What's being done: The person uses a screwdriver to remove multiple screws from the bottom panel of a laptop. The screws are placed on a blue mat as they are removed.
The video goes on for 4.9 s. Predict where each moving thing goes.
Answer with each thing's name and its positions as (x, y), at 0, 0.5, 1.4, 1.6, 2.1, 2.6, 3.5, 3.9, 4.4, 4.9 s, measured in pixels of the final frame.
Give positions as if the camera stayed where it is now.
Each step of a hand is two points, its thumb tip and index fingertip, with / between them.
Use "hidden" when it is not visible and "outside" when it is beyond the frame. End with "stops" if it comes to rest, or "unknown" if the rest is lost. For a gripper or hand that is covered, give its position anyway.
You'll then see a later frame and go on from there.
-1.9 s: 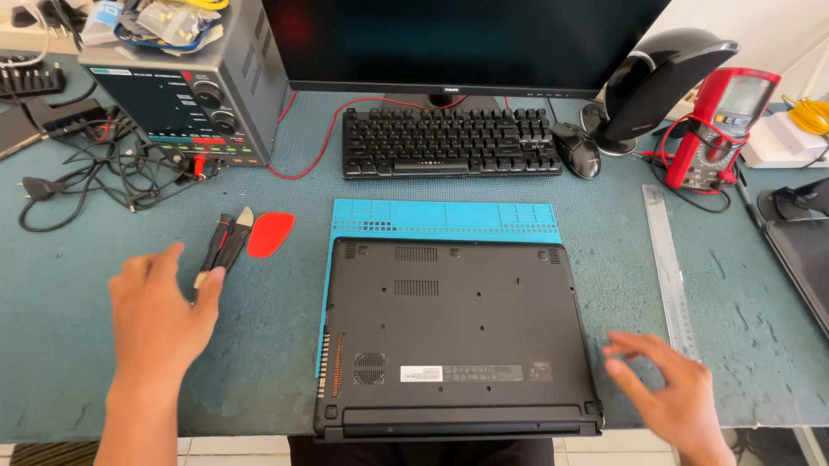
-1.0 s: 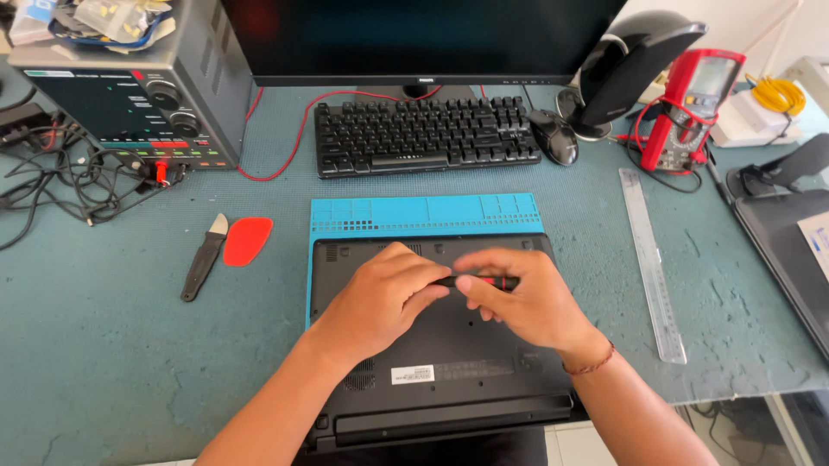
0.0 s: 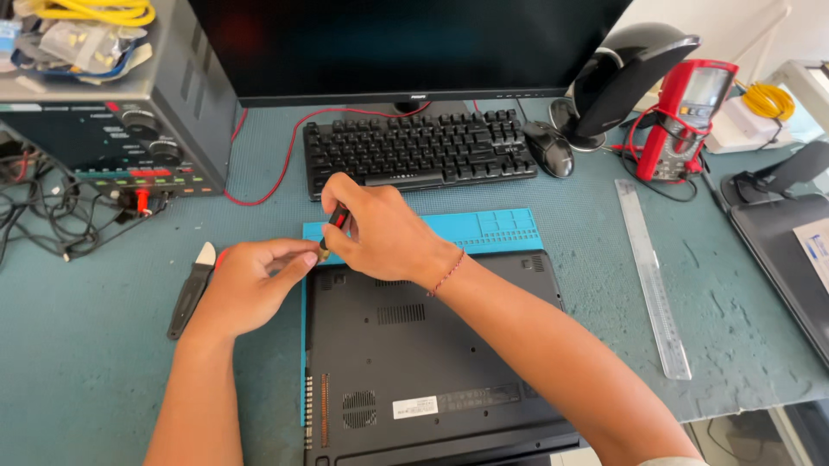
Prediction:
black and red screwdriver: (334, 228) (312, 240) hidden hidden hidden (306, 263) stops
left hand: (311, 259)/(320, 246) (309, 268)/(317, 261) (300, 273)/(311, 276) (305, 270)/(313, 265) (308, 272)/(310, 269) (300, 280)/(316, 266) (301, 282)/(306, 276) (301, 282)/(307, 281) (302, 282)/(311, 273) (301, 280)/(310, 272)
right hand: (326, 228)/(332, 212) (306, 246)/(299, 228) (296, 249)/(301, 230) (298, 253)/(301, 240) (304, 258)/(315, 254) (292, 250)/(310, 240) (309, 258)/(290, 244) (311, 256)/(302, 253) (308, 257)/(301, 246) (318, 260)/(309, 259)

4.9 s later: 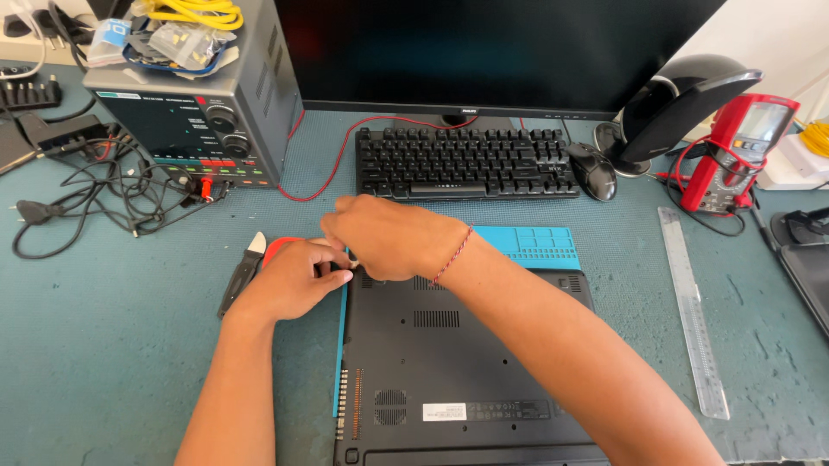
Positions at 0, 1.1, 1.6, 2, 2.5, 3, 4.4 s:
black and red screwdriver: (351, 256) hidden (354, 250) (354, 247) (355, 243) (356, 240) (349, 242)
right hand: (363, 258)/(354, 256) (346, 248)/(349, 239) (358, 257)/(348, 242) (347, 247)/(351, 228) (343, 245)/(343, 234) (357, 230)/(358, 218) (350, 246)/(333, 225)

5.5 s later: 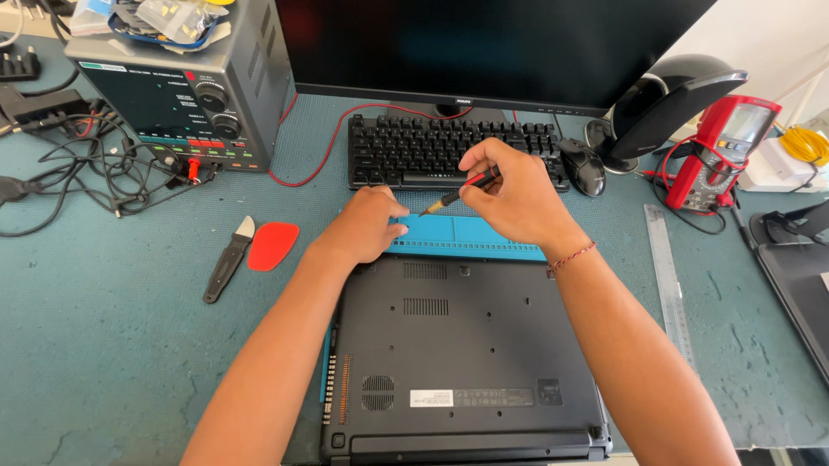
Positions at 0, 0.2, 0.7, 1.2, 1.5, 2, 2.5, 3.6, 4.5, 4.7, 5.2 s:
black and red screwdriver: (464, 189) (435, 205) (415, 218) (411, 224) (403, 228) (403, 232) (405, 226) (406, 235) (415, 224) stops
left hand: (399, 228)/(403, 218) (375, 220)/(388, 213) (401, 244)/(407, 238) (398, 248)/(404, 246) (395, 246)/(400, 250) (401, 251)/(406, 252) (397, 252)/(403, 254) (390, 258)/(394, 253) (387, 266)/(398, 241) stops
right hand: (470, 193)/(466, 171) (436, 203)/(434, 194) (402, 220)/(412, 215) (405, 232)/(407, 224) (405, 233)/(407, 225) (407, 243)/(404, 239) (390, 241)/(398, 230) (408, 243)/(403, 244) (414, 233)/(401, 218) (414, 226)/(401, 215) (412, 223)/(401, 207)

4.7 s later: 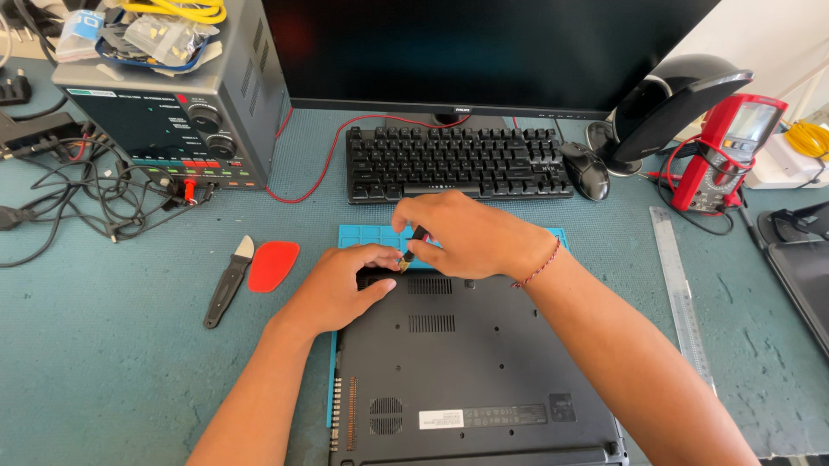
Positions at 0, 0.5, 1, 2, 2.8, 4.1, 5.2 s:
black and red screwdriver: (416, 241) (417, 237) (409, 247) hidden (401, 261) (405, 252) (404, 261)
left hand: (389, 283)/(399, 259) (389, 282)/(402, 258) (393, 283)/(402, 258) (405, 271)/(409, 267) (390, 298)/(392, 273) stops
right hand: (415, 244)/(402, 232) (413, 242)/(401, 225) (400, 256)/(398, 237) (408, 250)/(436, 258) (397, 249)/(426, 251) (413, 262)/(399, 257) (397, 243)/(400, 237)

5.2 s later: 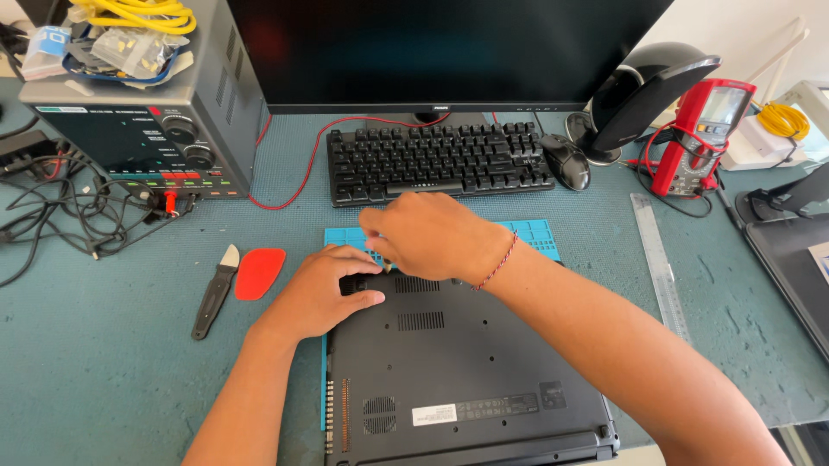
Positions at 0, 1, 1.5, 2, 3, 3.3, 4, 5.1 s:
black and red screwdriver: (387, 260) (389, 261) (390, 263) (390, 257) (389, 256) (391, 252) (424, 224) (516, 238)
left hand: (377, 298)/(379, 272) (378, 299)/(381, 273) (377, 297)/(380, 271) (378, 298)/(381, 273) (377, 296)/(380, 272) (378, 297)/(379, 272) (391, 259)/(391, 254) (472, 305)/(468, 261)
right hand: (380, 243)/(383, 237) (394, 260)/(380, 256) (389, 246)/(393, 233) (387, 255)/(383, 243) (389, 251)/(397, 245) (392, 254)/(387, 247) (426, 225)/(421, 204) (514, 236)/(524, 228)

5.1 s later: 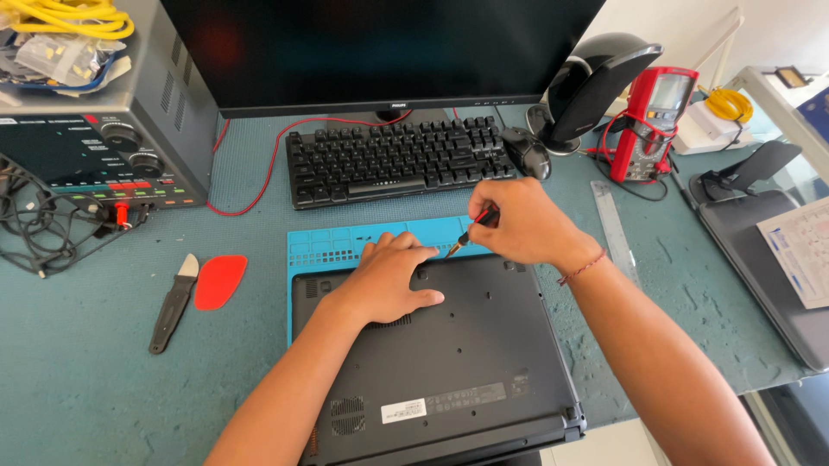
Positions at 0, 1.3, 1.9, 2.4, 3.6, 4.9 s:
black and red screwdriver: (474, 229) (458, 237) stops
right hand: (472, 227)/(481, 219) (452, 232)/(458, 235) (450, 233)/(460, 230) (449, 239)/(451, 239) (455, 229)/(456, 228) (453, 235)/(452, 232)

